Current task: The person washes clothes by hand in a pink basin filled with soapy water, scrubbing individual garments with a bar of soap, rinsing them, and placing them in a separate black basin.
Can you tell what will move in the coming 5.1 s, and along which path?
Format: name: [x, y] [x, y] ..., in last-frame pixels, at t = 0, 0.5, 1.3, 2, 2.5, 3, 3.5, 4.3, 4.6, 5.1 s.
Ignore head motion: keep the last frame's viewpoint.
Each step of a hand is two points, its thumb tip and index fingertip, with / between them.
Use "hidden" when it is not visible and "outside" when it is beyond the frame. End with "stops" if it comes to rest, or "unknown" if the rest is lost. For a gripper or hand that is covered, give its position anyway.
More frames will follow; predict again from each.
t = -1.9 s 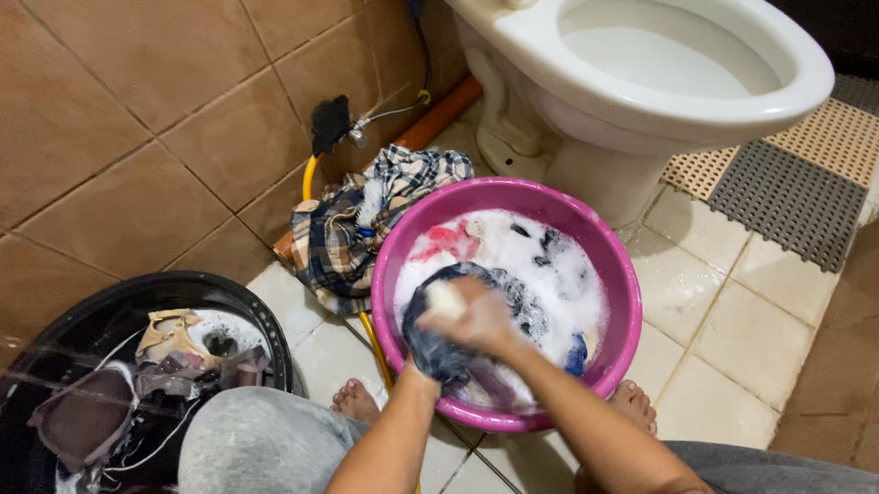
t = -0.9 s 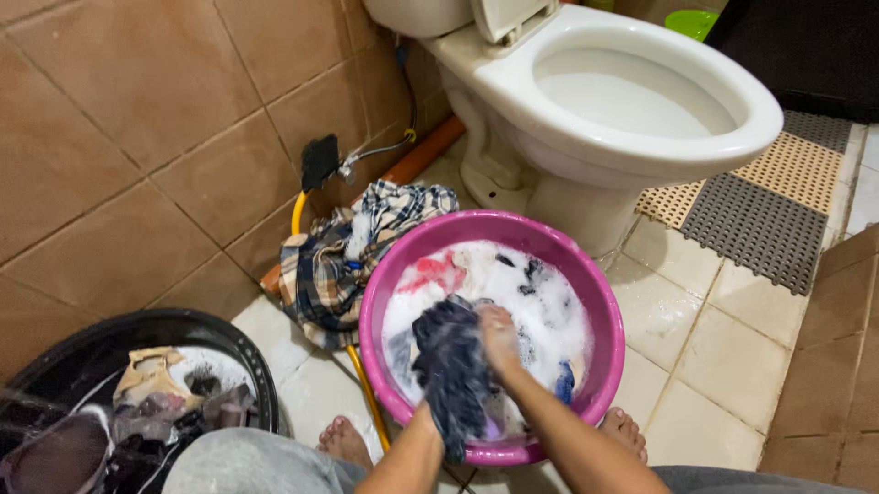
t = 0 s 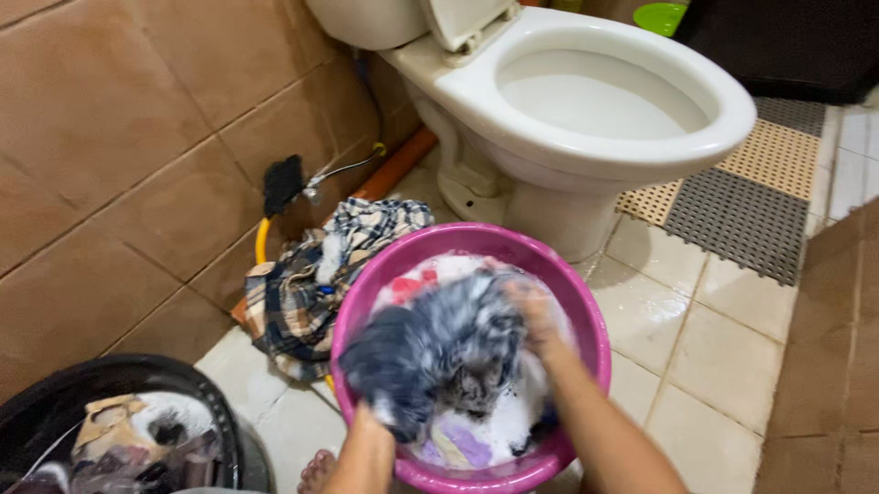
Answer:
dark navy garment: [433, 350] [454, 364] [472, 357] [463, 371] [459, 330] [463, 341] [466, 341] [478, 342] [473, 348] [466, 324]
left hand: [398, 322]/[420, 322] [444, 319]/[463, 325] [470, 313]/[484, 330] [452, 335]/[463, 342] [430, 289]/[451, 291] [456, 305]/[476, 307] [424, 285]/[448, 287] [452, 323]/[468, 329] [436, 330]/[395, 307] [448, 272]/[454, 259]
right hand: [495, 295]/[488, 289] [454, 323]/[458, 324] [483, 318]/[491, 326] [455, 303]/[466, 321] [480, 332]/[474, 320] [448, 316]/[449, 324] [480, 293]/[477, 273] [468, 312]/[479, 309] [503, 283]/[507, 292] [485, 350]/[482, 324]

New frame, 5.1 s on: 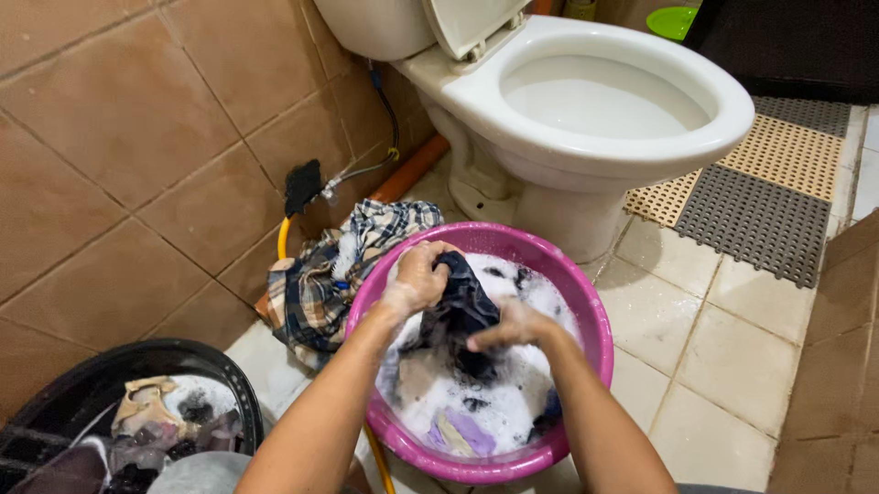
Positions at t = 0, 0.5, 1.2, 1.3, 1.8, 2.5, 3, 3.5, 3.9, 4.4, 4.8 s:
dark navy garment: [460, 313] [454, 331] [475, 341] [478, 331] [462, 318] [460, 305] [463, 323] [460, 326] [462, 325] [460, 338] [455, 338]
left hand: [441, 264]/[447, 252] [442, 306]/[471, 306] [467, 339]/[443, 322] [474, 349]/[448, 313] [442, 292]/[464, 303] [386, 242]/[435, 249] [438, 295]/[464, 303] [426, 292]/[444, 296] [441, 291]/[455, 293] [456, 305]/[476, 309] [433, 307]/[446, 311]
right hand: [478, 337]/[477, 315] [424, 326]/[434, 315] [477, 291]/[488, 292] [476, 307]/[478, 298] [478, 276]/[474, 273] [494, 318]/[489, 297] [454, 297]/[459, 306] [497, 280]/[506, 281] [478, 356]/[472, 327] [447, 303]/[458, 307] [463, 307]/[475, 305]

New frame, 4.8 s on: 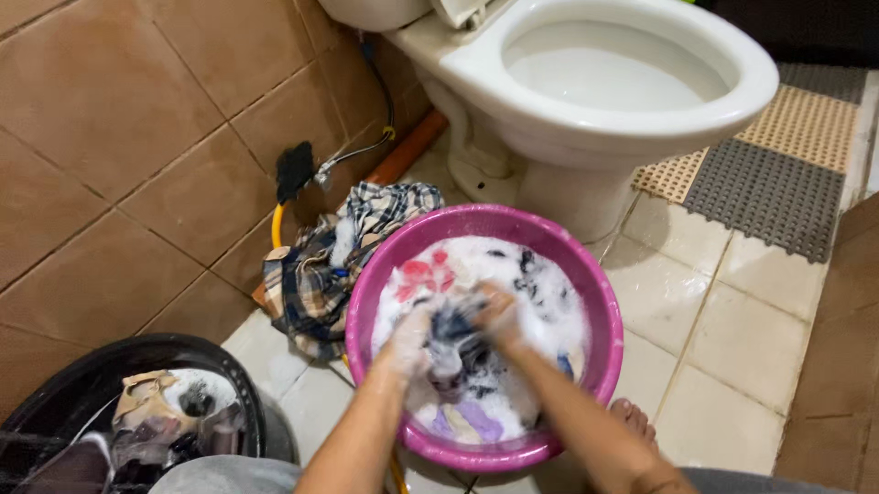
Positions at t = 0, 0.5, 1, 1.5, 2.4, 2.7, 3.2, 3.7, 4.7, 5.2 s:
dark navy garment: [456, 333] [450, 309] [466, 337] [469, 316] [442, 369] [416, 284] [423, 302] [426, 277] [433, 294] [350, 280]
left hand: [433, 301]/[446, 304] [409, 272]/[413, 272] [462, 295]/[481, 299] [428, 260]/[445, 261] [448, 380]/[439, 327] [451, 333]/[440, 304] [401, 279]/[402, 255] [342, 296]/[418, 282] [454, 240]/[474, 240] [374, 212]/[362, 214]
right hand: [464, 300]/[476, 298] [480, 334]/[478, 305] [460, 290]/[460, 288] [496, 278]/[511, 290] [472, 361]/[476, 336] [384, 280]/[383, 254] [420, 362]/[444, 292] [438, 276]/[465, 241] [412, 329]/[412, 320] [344, 359]/[352, 330]

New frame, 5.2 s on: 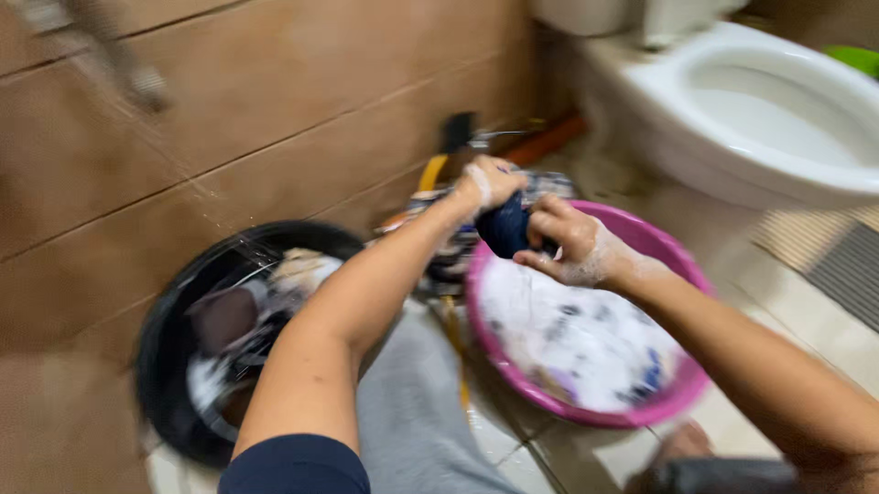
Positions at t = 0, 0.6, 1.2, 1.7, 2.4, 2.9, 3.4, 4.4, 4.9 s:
dark navy garment: [508, 226] [289, 323] stops
white bar of soap: hidden hidden hidden hidden hidden [600, 321] [588, 301] [746, 286] [742, 306]
gray garment: hidden hidden hidden hidden hidden [538, 277] [553, 265] [629, 298] [605, 293]
left hand: [526, 185]/[510, 186] [286, 266]/[304, 271] [433, 287]/[424, 287] [525, 350]/[524, 312] [510, 298]/[499, 288] [575, 220]/[563, 224] [573, 189]/[571, 184] [608, 296]/[612, 274] [569, 261]/[567, 249]
right hand: [520, 268]/[534, 249] [257, 278]/[261, 274] [495, 269]/[495, 270] [550, 330]/[554, 313] [579, 252]/[586, 253] [599, 290]/[596, 286] [572, 259]/[576, 270] [713, 244]/[666, 223] [701, 266]/[694, 267]

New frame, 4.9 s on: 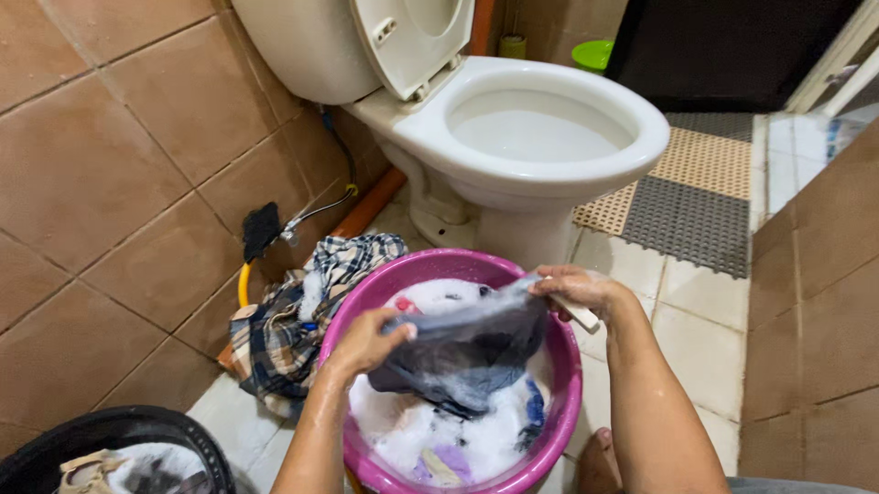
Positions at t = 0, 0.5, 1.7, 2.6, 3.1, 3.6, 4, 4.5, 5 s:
white bar of soap: [578, 313] [505, 333] [398, 406] [492, 352] [470, 352] [438, 388] [450, 381] [346, 456] [386, 433]
gray garment: [460, 350] [467, 364] [458, 378] [451, 399] [443, 411] [454, 407] [460, 423] [426, 409] [433, 397]
left hand: [413, 332]/[410, 316] [430, 333]/[464, 328] [399, 362]/[429, 347] [408, 374]/[429, 366] [402, 371]/[424, 367] [418, 392]/[441, 387] [437, 384]/[455, 381] [395, 390]/[422, 386] [404, 378]/[427, 375]
right hand: [531, 289]/[528, 288] [488, 308]/[484, 315] [394, 388]/[398, 364] [507, 334]/[495, 332] [475, 340]/[463, 344] [420, 388]/[426, 378] [434, 388]/[442, 374] [372, 455]/[361, 428] [387, 431]/[399, 398]

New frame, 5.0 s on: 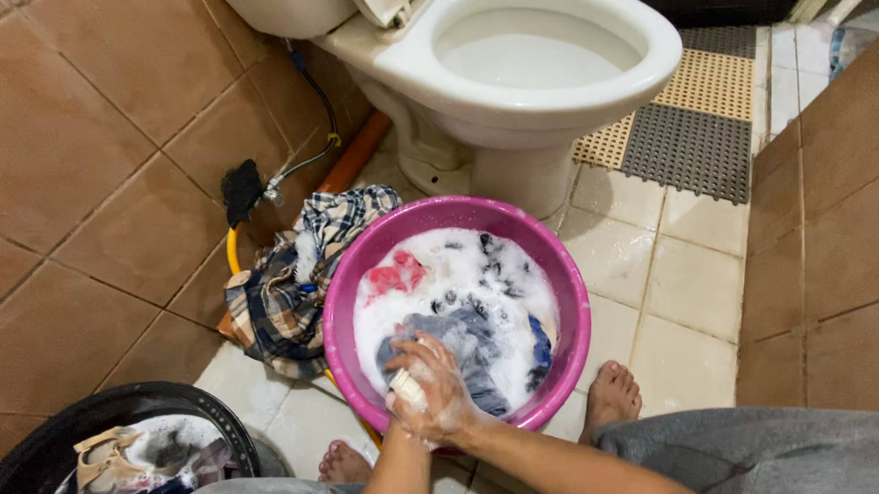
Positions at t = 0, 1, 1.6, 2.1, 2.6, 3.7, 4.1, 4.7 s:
white bar of soap: [408, 390] [438, 357] [515, 255] [517, 254] [463, 280] [428, 357] [410, 366] [421, 409]
gray garment: [450, 350] [431, 318] [441, 331] [444, 332] [447, 346] [439, 332] [449, 340] [444, 350]
left hand: [419, 334]/[442, 329] [391, 269]/[419, 262] [381, 292]/[376, 289] [422, 296]/[450, 291] [443, 311]/[458, 308] [430, 324]/[444, 316] [413, 321]/[428, 311] [417, 319]/[444, 332]
right hand: [409, 388]/[417, 355] [442, 374]/[428, 352] [480, 278]/[485, 267] [485, 269]/[488, 262] [434, 293]/[439, 276] [428, 346]/[422, 319] [433, 335]/[439, 313] [423, 394]/[414, 356]

